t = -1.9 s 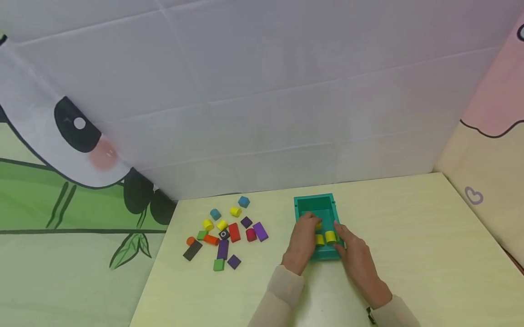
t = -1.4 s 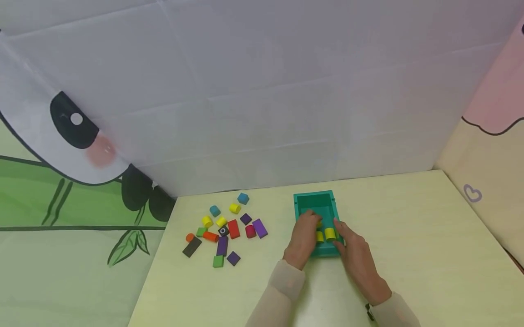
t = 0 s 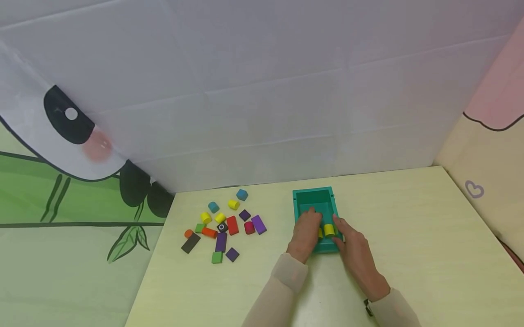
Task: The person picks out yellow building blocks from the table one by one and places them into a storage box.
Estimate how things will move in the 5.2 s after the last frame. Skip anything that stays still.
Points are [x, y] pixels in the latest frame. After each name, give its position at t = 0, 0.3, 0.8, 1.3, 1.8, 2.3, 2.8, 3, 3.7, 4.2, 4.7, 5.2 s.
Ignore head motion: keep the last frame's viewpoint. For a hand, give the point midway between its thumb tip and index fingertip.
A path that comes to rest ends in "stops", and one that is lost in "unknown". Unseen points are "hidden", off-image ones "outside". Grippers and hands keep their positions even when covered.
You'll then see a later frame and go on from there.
left hand: [310, 222] [311, 223] [311, 222] [309, 218] [297, 209] [275, 204] [241, 206] [233, 208] [220, 211] [220, 213] [219, 214] [216, 213]

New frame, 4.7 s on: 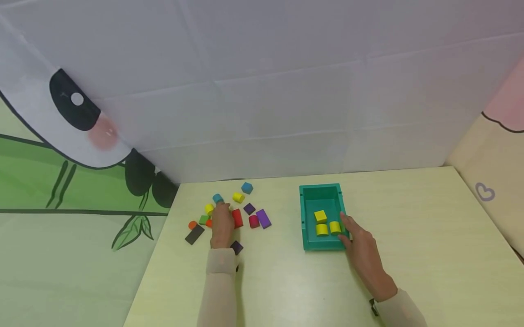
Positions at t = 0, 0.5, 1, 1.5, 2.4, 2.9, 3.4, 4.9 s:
yellow cylinder block: hidden [229, 210] [229, 209] [233, 206] [260, 199] [275, 199] [291, 198] [331, 211]
left hand: [223, 207] [220, 207] [220, 207] [225, 204] [252, 200] [269, 199] [284, 199] [320, 211]

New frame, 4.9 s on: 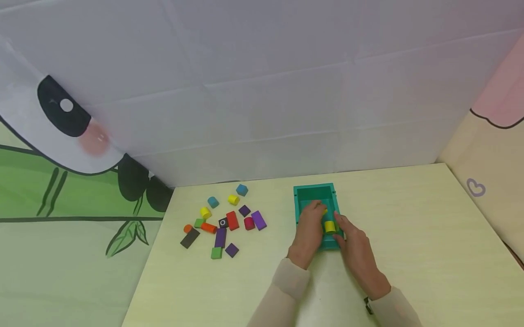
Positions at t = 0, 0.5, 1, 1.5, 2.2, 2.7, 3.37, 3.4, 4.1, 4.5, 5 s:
left hand: [314, 211] [319, 211] [324, 212] [324, 212] [322, 216] [322, 218] [320, 217] [320, 217] [295, 204] [279, 202] [252, 202]

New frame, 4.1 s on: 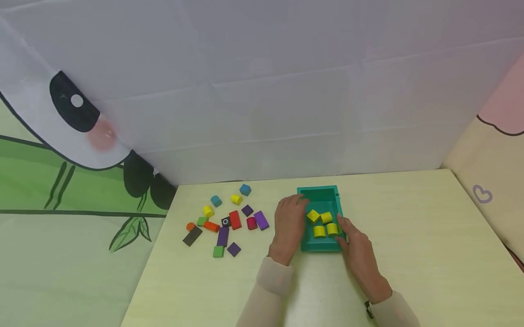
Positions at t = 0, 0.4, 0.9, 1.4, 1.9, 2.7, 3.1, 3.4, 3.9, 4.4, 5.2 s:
yellow cylinder block: [237, 199] [237, 199] [237, 199] [237, 199] [237, 199] [239, 198] [239, 199] [239, 198] [239, 202] [239, 202] [251, 194]
left hand: [298, 205] [282, 203] [254, 202] [240, 200] [233, 197] [232, 198] [233, 200] [233, 199] [232, 201] [231, 203] [243, 195]

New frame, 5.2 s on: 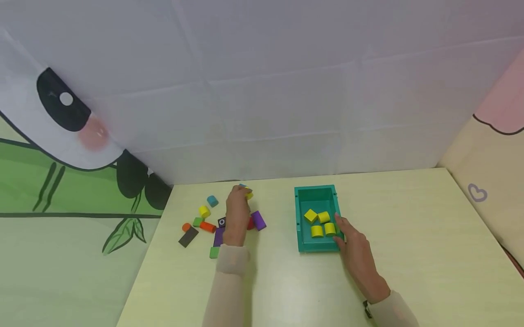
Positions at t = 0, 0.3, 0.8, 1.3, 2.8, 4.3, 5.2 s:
yellow cylinder block: [249, 194] [258, 196] [269, 194] [279, 194] [304, 194] hidden hidden
left hand: [240, 195] [249, 196] [261, 195] [272, 196] [294, 198] [306, 205] [306, 206]

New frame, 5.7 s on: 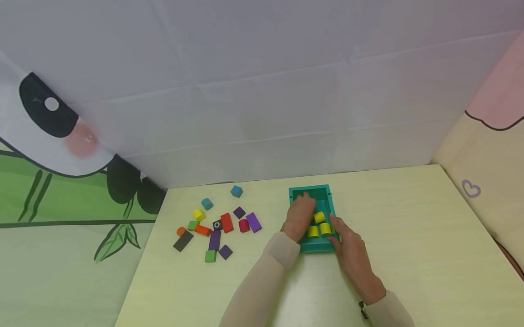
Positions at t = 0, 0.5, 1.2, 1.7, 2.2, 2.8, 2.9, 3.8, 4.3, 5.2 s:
left hand: [302, 206] [303, 207] [298, 202] [281, 197] [260, 196] [231, 201] [227, 202] [198, 210] [194, 211] [194, 214]

